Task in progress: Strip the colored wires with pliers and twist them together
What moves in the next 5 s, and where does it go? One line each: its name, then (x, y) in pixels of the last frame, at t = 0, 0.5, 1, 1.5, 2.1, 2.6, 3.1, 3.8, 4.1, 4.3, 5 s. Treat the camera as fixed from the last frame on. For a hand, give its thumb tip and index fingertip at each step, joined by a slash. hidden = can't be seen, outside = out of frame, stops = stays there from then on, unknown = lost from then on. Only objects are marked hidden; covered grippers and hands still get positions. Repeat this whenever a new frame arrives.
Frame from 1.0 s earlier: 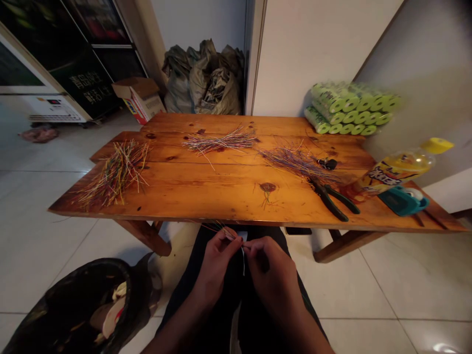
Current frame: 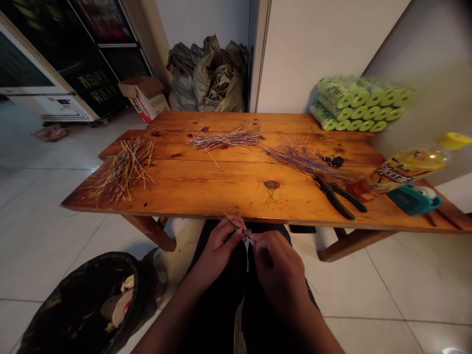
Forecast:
left hand: (243, 229)/(246, 241) (246, 230)/(244, 237) (245, 231)/(246, 235) (247, 232)/(245, 237) (248, 239)/(248, 244) (246, 240)/(245, 245) (250, 240)/(249, 245) (244, 233)/(242, 238) (243, 237)/(245, 241) (245, 238)/(247, 243) (239, 235)/(240, 237)
right hand: (258, 244)/(254, 254) (260, 242)/(261, 253) (259, 239)/(267, 249) (257, 236)/(261, 239) (252, 243)/(255, 250) (253, 247)/(253, 247) (253, 245)/(257, 243) (259, 244)/(256, 238) (249, 247)/(249, 244) (253, 244)/(251, 245) (253, 243)/(248, 240)

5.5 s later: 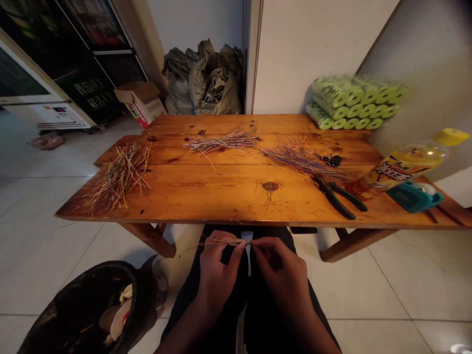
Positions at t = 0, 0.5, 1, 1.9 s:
left hand: (241, 242)/(242, 245) (230, 233)/(234, 231) (236, 242)/(241, 244) (121, 163)/(107, 161)
right hand: (256, 249)/(253, 244) (259, 248)/(252, 243) (239, 260)/(234, 276) (236, 254)/(234, 274)

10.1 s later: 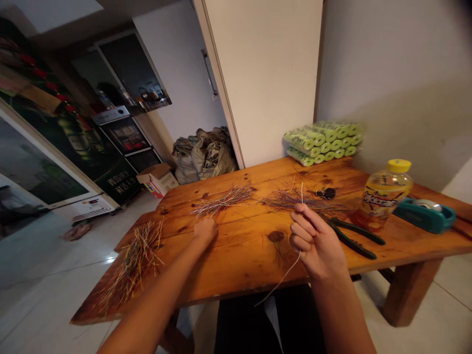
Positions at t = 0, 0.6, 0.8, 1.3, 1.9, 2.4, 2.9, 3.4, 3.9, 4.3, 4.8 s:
bunch of long white and orange wires: (299, 254) (296, 253) (297, 253) (277, 253) (244, 254) (263, 251) (274, 256) (269, 252) (263, 242) (251, 237) (247, 242)
left hand: (214, 227)/(214, 229) (216, 226)/(212, 225) (216, 226)/(213, 223) (208, 226)/(201, 231) (228, 265)/(231, 264) (215, 240)/(218, 246) (223, 256)/(224, 247) (220, 317)/(223, 275) (205, 288)/(213, 271) (188, 253)/(205, 243) (246, 302)/(248, 326)
right hand: (303, 207)/(305, 211) (299, 207)/(301, 212) (299, 208)/(300, 212) (274, 213)/(272, 218) (242, 227)/(237, 235) (263, 215)/(263, 228) (275, 211)/(273, 221) (261, 218)/(258, 225) (253, 222)/(250, 231) (245, 229)/(243, 241) (242, 230)/(243, 239)

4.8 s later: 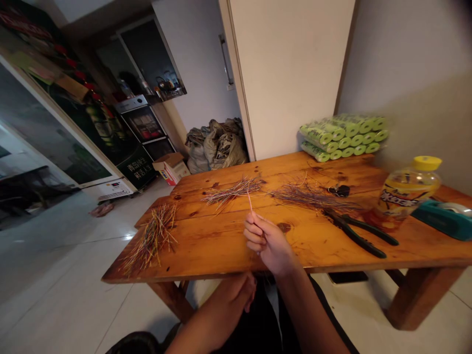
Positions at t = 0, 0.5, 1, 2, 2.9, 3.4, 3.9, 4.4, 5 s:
bunch of long white and orange wires: (256, 226) (268, 285) (262, 291) (265, 270) (269, 271) (261, 264) (262, 264) (274, 273) (279, 271)
left hand: (251, 278)/(251, 299) (274, 260)/(290, 264) (249, 245)/(263, 242) (251, 246)/(256, 242) (264, 252)/(271, 256) (254, 248)/(258, 248) (256, 249)/(258, 249) (270, 261)/(271, 268) (276, 264)/(280, 267)
right hand: (252, 215)/(252, 223) (268, 282)/(276, 300) (254, 268)/(259, 287) (266, 263)/(258, 274) (268, 264)/(263, 280) (265, 269)/(261, 281) (268, 266)/(267, 282) (273, 263)/(274, 284) (278, 255)/(268, 253)

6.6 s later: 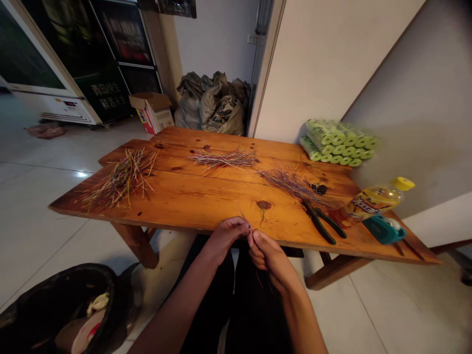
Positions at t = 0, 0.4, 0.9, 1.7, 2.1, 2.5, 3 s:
bunch of long white and orange wires: (251, 239) (250, 229) (237, 224) (239, 239) (239, 238) (239, 238) (246, 238)
short dark wire piece: hidden hidden hidden hidden hidden (264, 224) (252, 231)
left hand: (250, 224)/(248, 228) (251, 228)/(253, 232) (231, 220)/(232, 218) (233, 222)/(234, 220) (233, 222)/(233, 220) (233, 223)/(234, 221) (246, 232)/(249, 225)
right hand: (254, 233)/(252, 246) (253, 233)/(252, 245) (290, 239)/(284, 248) (255, 236)/(252, 220) (255, 241)/(247, 233) (268, 228)/(265, 224) (255, 239)/(251, 237)

